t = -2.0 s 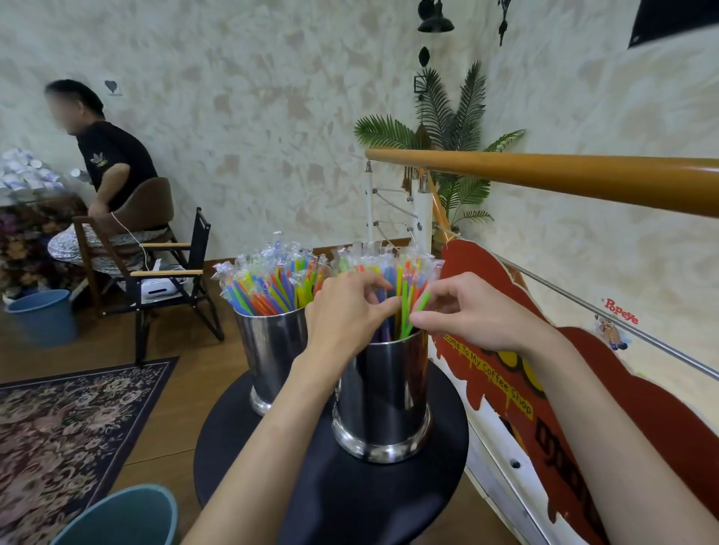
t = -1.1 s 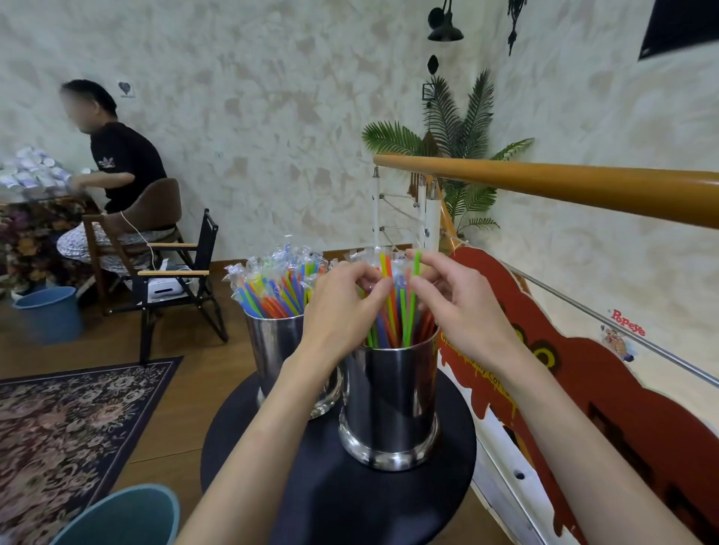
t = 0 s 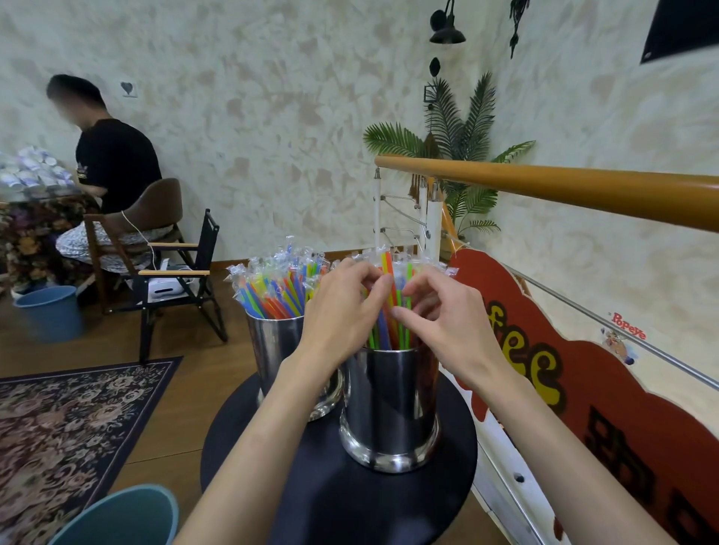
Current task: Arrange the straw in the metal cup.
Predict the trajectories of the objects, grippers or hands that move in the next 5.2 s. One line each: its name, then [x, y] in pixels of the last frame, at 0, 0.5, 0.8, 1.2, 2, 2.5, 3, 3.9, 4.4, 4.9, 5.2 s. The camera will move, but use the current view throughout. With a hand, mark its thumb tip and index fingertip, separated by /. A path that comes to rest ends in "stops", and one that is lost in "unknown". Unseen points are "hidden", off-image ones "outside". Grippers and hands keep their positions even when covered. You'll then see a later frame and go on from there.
orange and yellow wrapped straws: [391, 294] [389, 293] [394, 284] [390, 289] [391, 277] [392, 280] [391, 267] [410, 224] [401, 243] [403, 248] [403, 240]
left hand: [388, 272]/[388, 286] [386, 264]/[386, 284] [391, 254]/[389, 275] [386, 258]/[386, 278] [387, 241]/[387, 263] [377, 258]/[387, 267] [380, 286]/[391, 266] [408, 311]/[388, 271] [413, 319]/[397, 283] [404, 315]/[400, 281] [393, 330]/[400, 274]
right hand: [390, 308]/[404, 298] [394, 302]/[404, 301] [396, 301]/[409, 300] [398, 293]/[405, 289] [419, 293]/[394, 292] [411, 294]/[388, 290] [408, 282]/[390, 265] [424, 237]/[408, 222] [410, 259]/[399, 245] [413, 262]/[400, 248] [409, 255]/[400, 243]

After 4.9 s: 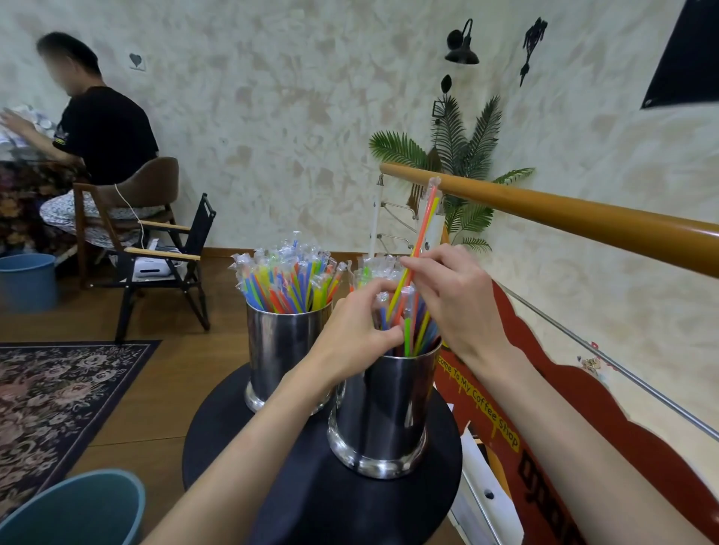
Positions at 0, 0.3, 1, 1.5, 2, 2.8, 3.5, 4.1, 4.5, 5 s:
orange and yellow wrapped straws: [415, 257] [415, 250] [446, 194] [387, 289] [377, 303] hidden hidden hidden hidden hidden
green wrapped straw: hidden hidden hidden hidden hidden [431, 307] [424, 276] [430, 276] [416, 259] [384, 302]
left hand: [409, 323]/[408, 289] [397, 337]/[409, 282] [383, 320]/[393, 285] [392, 263]/[391, 273] [389, 286]/[375, 301] [403, 295]/[380, 296] [415, 315]/[407, 317] [398, 288]/[397, 289] [383, 255]/[386, 243] [389, 274]/[381, 243]
right hand: [423, 272]/[412, 257] [420, 264]/[412, 251] [420, 214]/[422, 226] [381, 305]/[398, 313] [399, 332]/[412, 302] [417, 284]/[451, 274] [428, 232]/[430, 231] [425, 258]/[418, 240] [396, 267]/[407, 301] [421, 265]/[415, 268]

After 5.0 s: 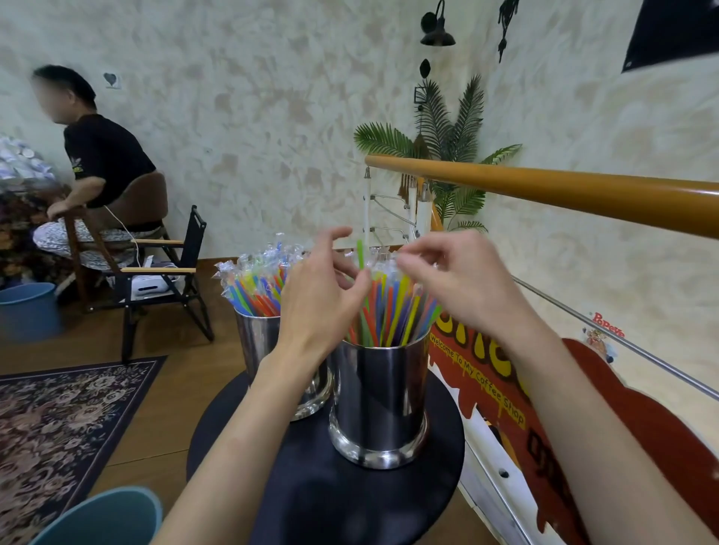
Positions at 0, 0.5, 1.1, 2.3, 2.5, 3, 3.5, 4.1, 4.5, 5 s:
red, green and blue wrapped straws: hidden hidden hidden hidden hidden hidden hidden [413, 302] [408, 299] [409, 284]
left hand: [369, 266]/[357, 236] [366, 271]/[369, 244] [375, 303]/[382, 288] [427, 321]/[402, 315] [423, 320]/[404, 314] [391, 297]/[378, 288] [369, 313]/[372, 249] [392, 287]/[375, 272] [377, 303]/[370, 269] [406, 293]/[397, 283]
right hand: [398, 254]/[393, 257] [365, 299]/[377, 283] [416, 329]/[437, 298] [427, 317]/[435, 303] [415, 318]/[430, 306] [422, 314]/[428, 298] [409, 315]/[421, 301] [401, 294]/[418, 285] [402, 280]/[411, 286] [399, 265]/[409, 268]

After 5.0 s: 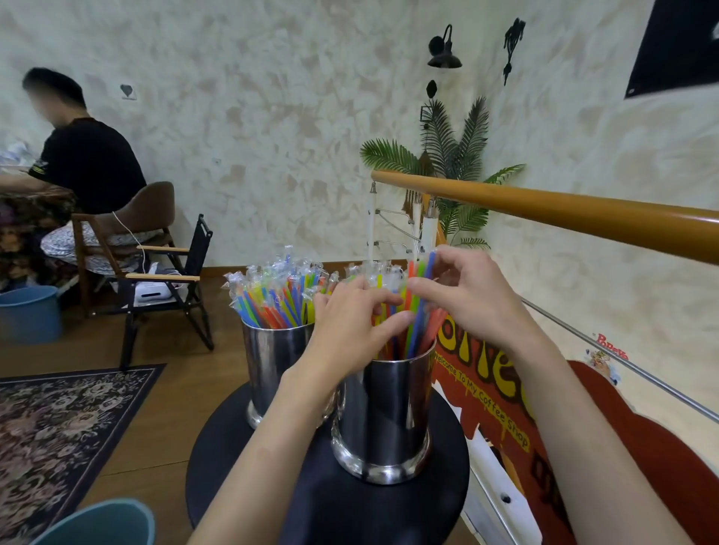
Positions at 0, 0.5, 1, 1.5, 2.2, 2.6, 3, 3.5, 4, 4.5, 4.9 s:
red, green and blue wrapped straws: [418, 301] [411, 278] [392, 257] [404, 267] [470, 216] [396, 293] hidden hidden hidden hidden hidden
left hand: [415, 310]/[405, 299] [416, 317]/[395, 323] [398, 276]/[400, 285] [416, 273]/[416, 292] [373, 258]/[385, 261] [382, 259]/[365, 230] [383, 292]/[381, 283] [413, 307]/[395, 286] [399, 312]/[389, 282] [418, 313]/[401, 301] [430, 313]/[415, 302]
right hand: [409, 281]/[419, 285] [401, 258]/[404, 253] [416, 279]/[392, 272] [425, 270]/[394, 249] [435, 224]/[429, 226] [376, 300]/[398, 326] [373, 336]/[392, 339] [427, 324]/[446, 316] [429, 328]/[438, 329] [429, 335]/[436, 332] [435, 332]/[443, 330]

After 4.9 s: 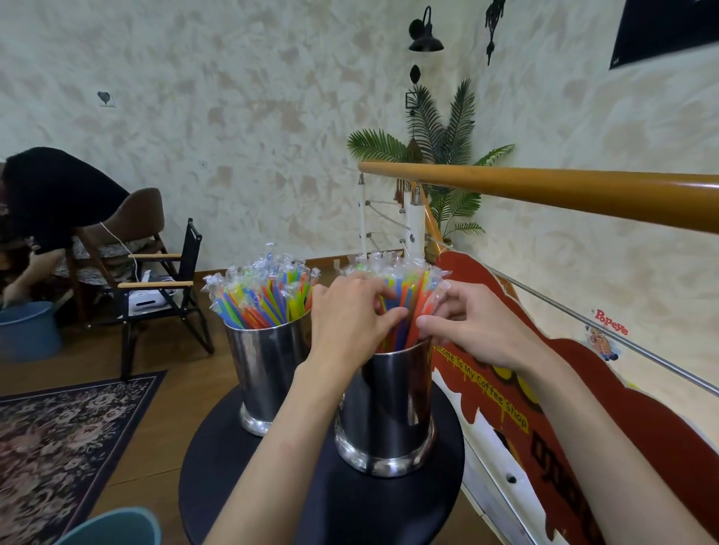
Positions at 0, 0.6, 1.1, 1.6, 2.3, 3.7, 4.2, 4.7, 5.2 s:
bunch of yellow and orange wrapped straws: hidden hidden hidden hidden hidden [387, 296] [388, 287] [382, 288] [379, 262]
left hand: [413, 301]/[397, 291] [388, 301]/[373, 306] [368, 310]/[356, 259] [406, 299]/[389, 293] [382, 300]/[394, 282] [367, 297]/[369, 259] [398, 308]/[392, 302] [389, 294]/[383, 291] [386, 249]/[384, 242]
right hand: [418, 321]/[426, 318] [409, 317]/[421, 316] [408, 310]/[418, 311] [410, 311]/[418, 312] [403, 304]/[406, 302] [385, 280]/[379, 273] [384, 262]/[382, 259] [389, 265]/[396, 261] [395, 300]/[383, 300]

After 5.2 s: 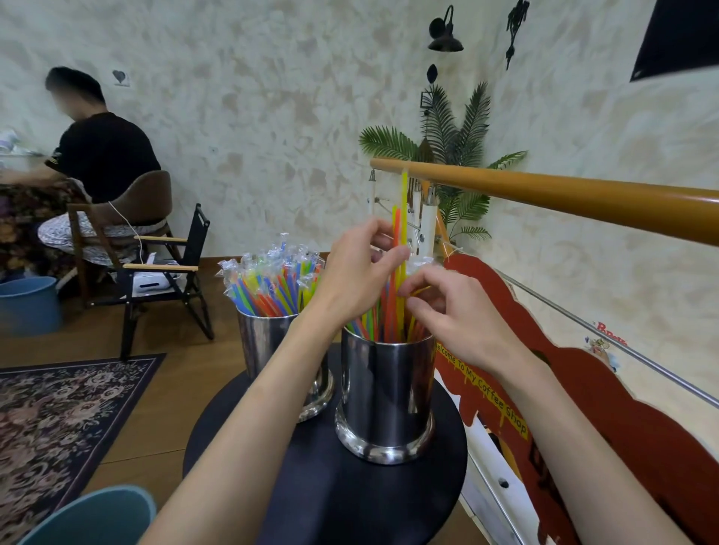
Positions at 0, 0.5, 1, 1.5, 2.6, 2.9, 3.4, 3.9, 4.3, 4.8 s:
bunch of yellow and orange wrapped straws: [399, 258] [402, 251] [406, 243] [416, 245] [406, 255] [389, 300] [387, 313] hidden hidden hidden
left hand: [406, 246]/[405, 239] [403, 232]/[403, 223] [390, 223]/[400, 219] [373, 282]/[380, 276] [348, 271]/[368, 245] [375, 241]/[351, 203] [380, 269]/[377, 262] [361, 264]/[369, 249] [363, 295]/[384, 276] [394, 300]/[374, 269]
right hand: [412, 298]/[400, 297] [419, 285]/[385, 279] [401, 276]/[393, 272] [404, 242]/[395, 223] [384, 250]/[420, 276] [365, 302]/[400, 299] [389, 316]/[394, 285] [356, 339]/[367, 335] [381, 306]/[383, 314] [384, 318]/[385, 310]

